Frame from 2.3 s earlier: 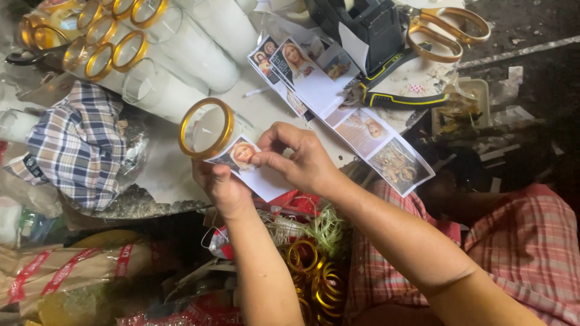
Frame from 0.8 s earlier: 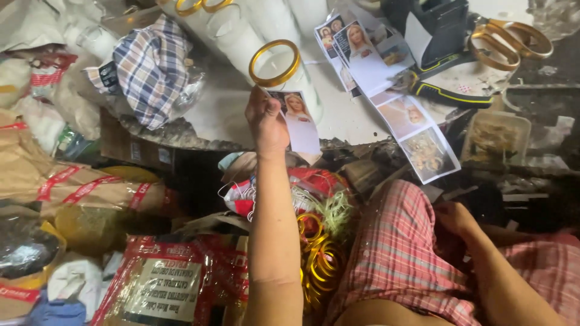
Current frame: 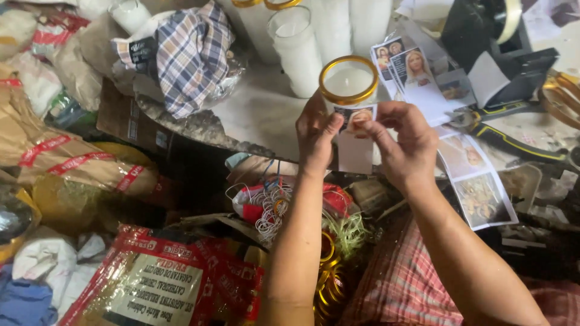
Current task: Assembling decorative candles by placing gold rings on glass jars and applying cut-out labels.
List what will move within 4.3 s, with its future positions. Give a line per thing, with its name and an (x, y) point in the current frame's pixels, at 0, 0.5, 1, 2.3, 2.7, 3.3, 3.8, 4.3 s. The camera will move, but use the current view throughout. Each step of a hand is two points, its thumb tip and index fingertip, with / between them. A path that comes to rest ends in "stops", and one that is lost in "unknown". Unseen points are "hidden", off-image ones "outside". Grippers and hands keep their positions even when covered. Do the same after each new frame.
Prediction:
glass jar candle with gold ring: (348, 98) (344, 100) (340, 99) (358, 208) (404, 292) (397, 299) (412, 296) (415, 293)
cut-out Virgin Mary label: (355, 139) (351, 138) (349, 139) (356, 246) (391, 307) outside (405, 323) (418, 317)
left hand: (346, 111)/(330, 76) (337, 119)/(318, 78) (327, 123)/(320, 86) (333, 210)/(347, 189) (390, 267)/(389, 264) (367, 287)/(371, 262) (381, 282)/(387, 264) (399, 282)/(401, 274)
right hand: (362, 123)/(378, 109) (362, 118)/(377, 106) (370, 118)/(388, 111) (356, 217)/(387, 190) (406, 283)/(429, 256) (411, 310)/(423, 285) (423, 306)/(432, 277) (430, 296)/(430, 271)

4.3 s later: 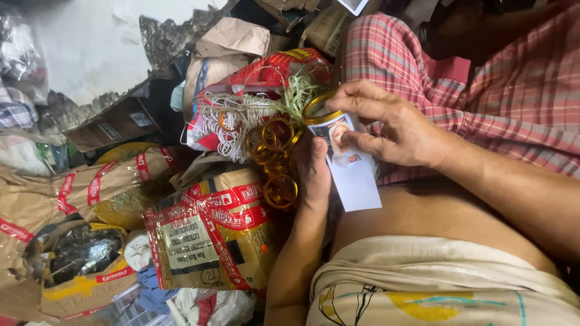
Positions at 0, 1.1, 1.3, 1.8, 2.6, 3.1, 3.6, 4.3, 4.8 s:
glass jar candle with gold ring: (337, 140) (350, 129) (349, 129) (348, 127) (349, 124) (352, 122) (349, 119) (338, 119) (343, 119)
cut-out Virgin Mary label: (348, 163) (357, 134) (355, 134) (353, 134) (366, 139) (368, 135) (368, 131) (329, 128) (337, 129)
left hand: (318, 139)/(330, 123) (354, 160)/(319, 116) (366, 158)/(323, 114) (366, 163)/(325, 119) (374, 162)/(356, 135) (377, 160)/(360, 132) (376, 157)/(362, 127) (340, 153)/(321, 114) (344, 159)/(324, 118)
right hand: (345, 137)/(331, 111) (349, 98)/(352, 91) (346, 97)/(350, 93) (346, 96)/(352, 92) (361, 116)/(364, 102) (366, 112)/(368, 95) (363, 109)/(360, 92) (379, 89)/(357, 71) (351, 85)/(350, 76)

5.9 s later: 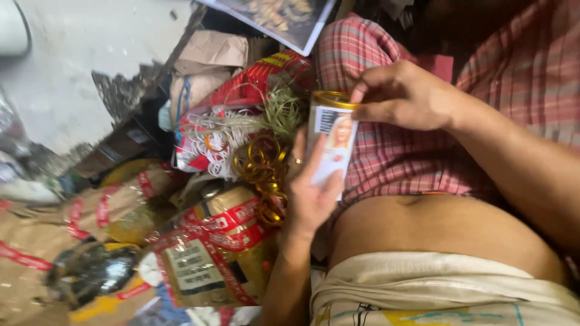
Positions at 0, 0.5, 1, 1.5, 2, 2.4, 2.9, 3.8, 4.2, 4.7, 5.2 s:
glass jar candle with gold ring: (330, 138) (340, 136) (331, 136) (193, 174) (27, 258) outside outside outside outside outside (214, 177)
cut-out Virgin Mary label: (333, 149) (356, 142) (349, 147) (240, 192) (84, 250) (52, 301) (4, 256) outside (28, 89) (135, 79) (308, 190)
left hand: (338, 172)/(320, 138) (356, 169)/(353, 146) (348, 170)/(345, 154) (261, 198)/(244, 210) (111, 301)/outside (97, 318)/outside (102, 223)/(31, 277) outside outside outside (190, 197)/(138, 114)
right hand: (356, 115)/(350, 110) (352, 120)/(354, 124) (343, 126)/(344, 125) (206, 192)/(198, 172) (80, 190)/(53, 172) (34, 264)/(14, 249) outside outside outside (80, 29)/(78, 3) (290, 157)/(284, 130)

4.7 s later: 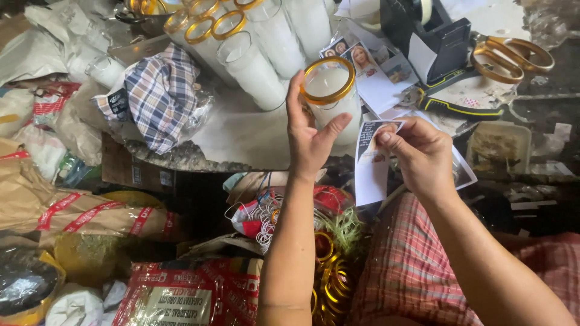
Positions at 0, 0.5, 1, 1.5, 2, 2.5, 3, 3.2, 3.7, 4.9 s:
glass jar candle with gold ring: (333, 100) (378, 222) (407, 246) (402, 244) (415, 243) (420, 243) (417, 242) (418, 242) (420, 241) (404, 238)
cut-out Virgin Mary label: (373, 160) (419, 264) (420, 275) (415, 280) (426, 271) (436, 268) (433, 271) (433, 271) (434, 269) (414, 251)
left hand: (351, 119)/(299, 77) (373, 222)/(349, 172) (393, 252)/(381, 206) (390, 253)/(377, 205) (414, 253)/(396, 210) (433, 257)/(402, 210) (424, 240)/(404, 210) (422, 238)/(406, 212) (429, 246)/(402, 210) (403, 226)/(385, 205)
right hand: (376, 136)/(381, 130) (418, 237)/(422, 222) (415, 262)/(428, 249) (411, 269)/(425, 259) (429, 252)/(441, 244) (437, 248)/(451, 237) (434, 249)/(448, 241) (435, 250)/(448, 242) (436, 247)/(450, 241) (410, 259)/(422, 231)

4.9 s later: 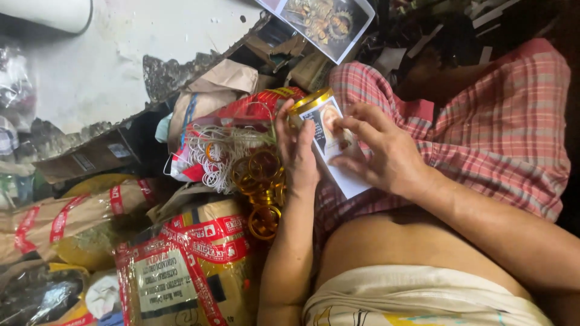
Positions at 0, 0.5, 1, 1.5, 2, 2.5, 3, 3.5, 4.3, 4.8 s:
glass jar candle with gold ring: (324, 134) (318, 139) (312, 151) (297, 165) (252, 177) (205, 161) (195, 172) (142, 207) (146, 116) (93, 40)
cut-out Virgin Mary label: (335, 148) (317, 144) (303, 159) (295, 195) (258, 233) (205, 238) (196, 255) (106, 310) (147, 161) (136, 72)
left hand: (314, 123)/(294, 102) (291, 120)/(293, 104) (268, 139)/(284, 102) (258, 175)/(266, 120) (192, 242)/(173, 147) (121, 252)/(77, 115) (114, 277)/(46, 137) (55, 307)/outside (77, 169)/(0, 94) (57, 62)/outside
right hand: (331, 159)/(335, 121) (330, 188)/(327, 138) (322, 210)/(316, 159) (326, 228)/(317, 199) (310, 233)/(286, 226) (255, 238)/(224, 242) (248, 248)/(221, 253) (194, 303)/outside (212, 165)/(164, 157) (181, 80)/(169, 27)

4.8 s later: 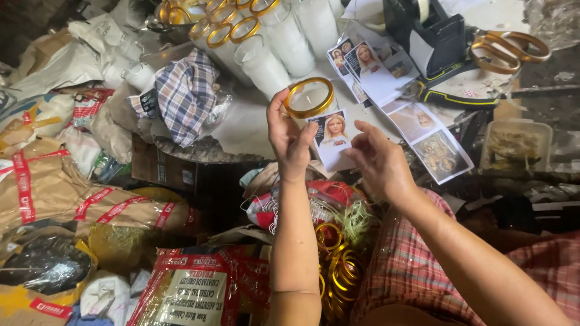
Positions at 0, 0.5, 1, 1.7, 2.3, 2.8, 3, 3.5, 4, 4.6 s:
cut-out Virgin Mary label: (334, 140) (350, 153) (392, 199) (422, 223) (420, 220) (420, 221) (419, 218) (409, 224) (409, 227) (403, 208)
left hand: (317, 124)/(287, 92) (310, 140)/(264, 122) (387, 195)/(387, 206) (416, 210)/(415, 224) (421, 220)/(417, 213) (413, 216)/(413, 212) (417, 216)/(415, 221) (399, 209)/(399, 216) (422, 229)/(413, 243) (352, 172)/(334, 159)
right hand: (347, 153)/(356, 127) (357, 167)/(359, 153) (404, 209)/(405, 195) (419, 205)/(425, 189) (413, 209)/(415, 189) (418, 204)/(416, 191) (416, 207)/(415, 192) (415, 208)/(419, 187) (410, 206)/(422, 189) (408, 206)/(412, 196)

